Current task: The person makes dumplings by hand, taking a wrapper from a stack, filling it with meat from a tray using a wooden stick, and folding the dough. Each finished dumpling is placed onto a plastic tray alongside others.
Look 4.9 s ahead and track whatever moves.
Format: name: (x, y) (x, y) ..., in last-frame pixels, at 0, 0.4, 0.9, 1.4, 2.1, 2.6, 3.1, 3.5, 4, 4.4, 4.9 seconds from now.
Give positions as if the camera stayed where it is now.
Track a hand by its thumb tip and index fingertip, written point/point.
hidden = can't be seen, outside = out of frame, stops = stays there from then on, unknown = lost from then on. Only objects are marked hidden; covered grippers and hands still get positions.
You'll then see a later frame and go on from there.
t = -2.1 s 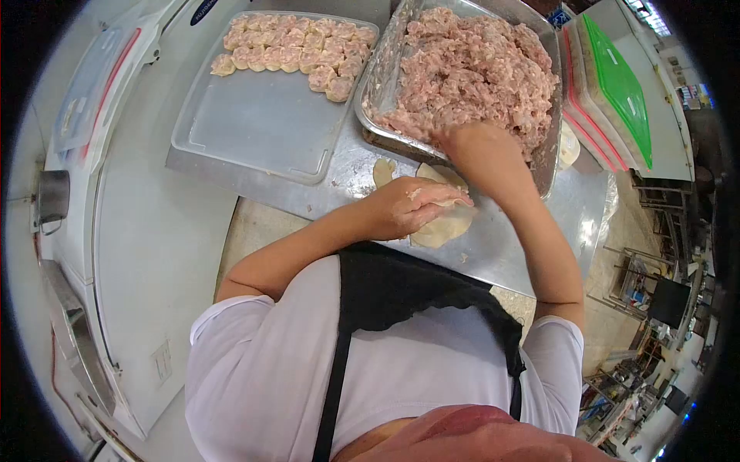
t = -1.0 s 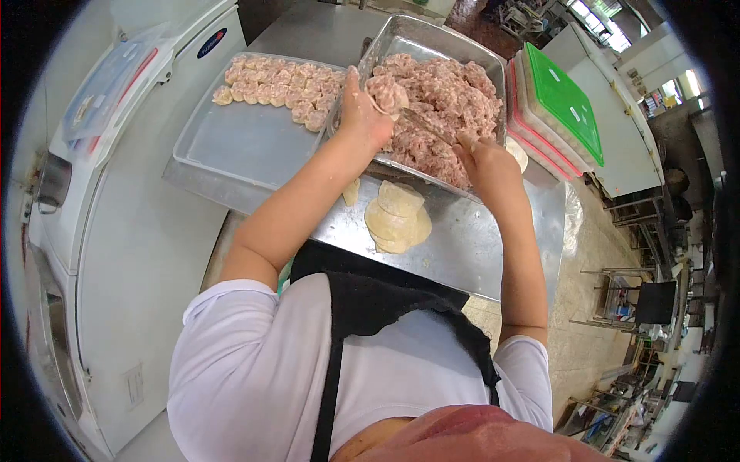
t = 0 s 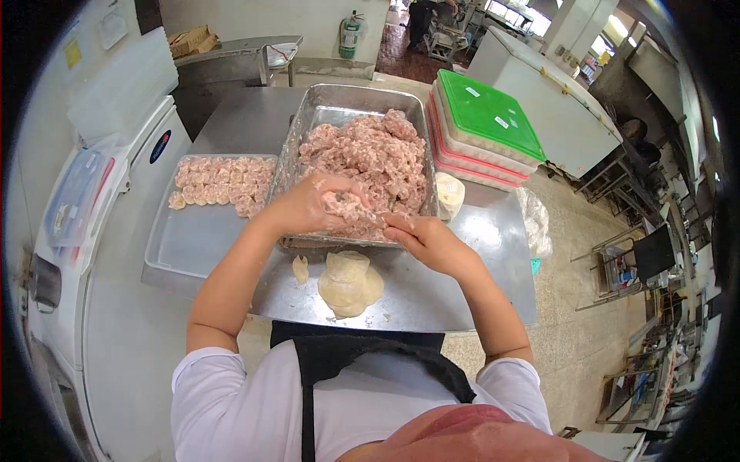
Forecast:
wooden filling stick: (376, 219) (362, 199) (364, 215) (379, 208) (358, 200) (370, 196) (365, 193) (381, 208) (364, 229) (362, 214) (368, 212)
dumpling wrapper / dumpling: (343, 204) (334, 193) (330, 203) (323, 190) (320, 194) (236, 176) (226, 205) (231, 209) stops
dumpling wrapper / dumpling: hidden hidden hidden hidden hidden hidden hidden hidden (332, 263) (332, 268) (315, 254)
left hand: (351, 224)/(366, 195) (348, 206)/(342, 188) (343, 213)/(343, 188) (337, 208)/(330, 176) (337, 215)/(333, 187) (257, 189)/(241, 173) (234, 212)/(215, 179) (236, 211)/(226, 170) (326, 271)/(329, 262) (338, 274)/(344, 266) (309, 237)/(319, 244)
right hand: (391, 230)/(387, 221) (392, 218)/(386, 203) (378, 226)/(375, 213) (400, 213)/(400, 207) (390, 213)/(387, 198) (378, 204)/(379, 194) (381, 204)/(382, 194) (380, 209)/(381, 200) (384, 222)/(396, 221) (377, 205)/(395, 207) (381, 204)/(400, 204)

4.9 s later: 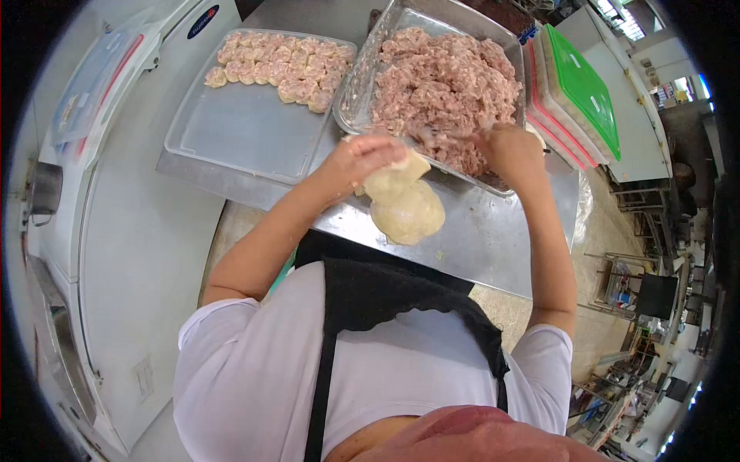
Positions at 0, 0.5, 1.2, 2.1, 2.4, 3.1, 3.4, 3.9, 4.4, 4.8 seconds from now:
wooden filling stick: (457, 137) (441, 157) (451, 144) (486, 112) (458, 136) (473, 134) (484, 118) (466, 124) (460, 111) (447, 114)
dumpling wrapper / dumpling: (399, 169) (428, 194) (393, 168) (467, 123) (405, 102) (430, 103) (428, 90) (449, 120) (419, 90) (430, 94)
round dumpling wrapper: hidden hidden (365, 186) (457, 155) (421, 145) (493, 171) (496, 172) (480, 178) (477, 142) (465, 163)
left hand: (397, 147)/(405, 158) (429, 205)/(428, 194) (382, 146)/(392, 143) (441, 80)/(470, 90) (369, 66)/(413, 69) (378, 40)/(430, 53) (396, 48)/(421, 48) (452, 157)/(475, 116) (432, 107)/(426, 86) (440, 129)/(448, 90)
right hand: (475, 134)/(493, 142) (462, 165)/(481, 170) (474, 147)/(485, 157) (504, 128)/(490, 131) (485, 156)/(488, 145) (501, 153)/(516, 163) (512, 148)/(517, 156) (500, 149)/(504, 161) (481, 125)/(500, 136) (474, 134)/(477, 143)

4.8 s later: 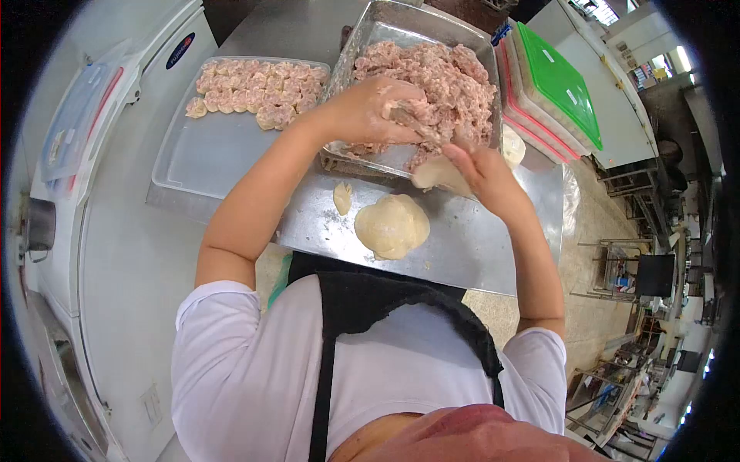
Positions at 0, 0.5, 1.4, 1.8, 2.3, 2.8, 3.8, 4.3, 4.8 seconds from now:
wooden filling stick: (420, 129) (447, 130) (466, 127) (481, 127) (472, 139) (448, 113) (441, 158) (471, 109) (426, 131)
dumpling wrapper / dumpling: (399, 113) (386, 103) (247, 103) (239, 113) (251, 116) stops
round dumpling wrapper: (442, 176) (468, 165) (464, 176) (471, 178) (464, 179) (354, 118) (385, 217) (409, 131) (353, 95)
left hand: (413, 146)/(419, 105) (401, 134)/(399, 102) (262, 124)/(249, 98) (248, 120)/(234, 87) (256, 131)/(255, 90) (343, 119)/(345, 107) (378, 199)/(395, 192) (406, 111)/(418, 104) (358, 80)/(364, 78)
right hand: (447, 147)/(452, 155) (473, 142)/(487, 152) (478, 142)/(465, 156) (488, 148)/(476, 154) (482, 146)/(470, 154) (473, 124)/(476, 114) (481, 170)/(480, 165) (498, 119)/(503, 118) (446, 128)/(450, 130)

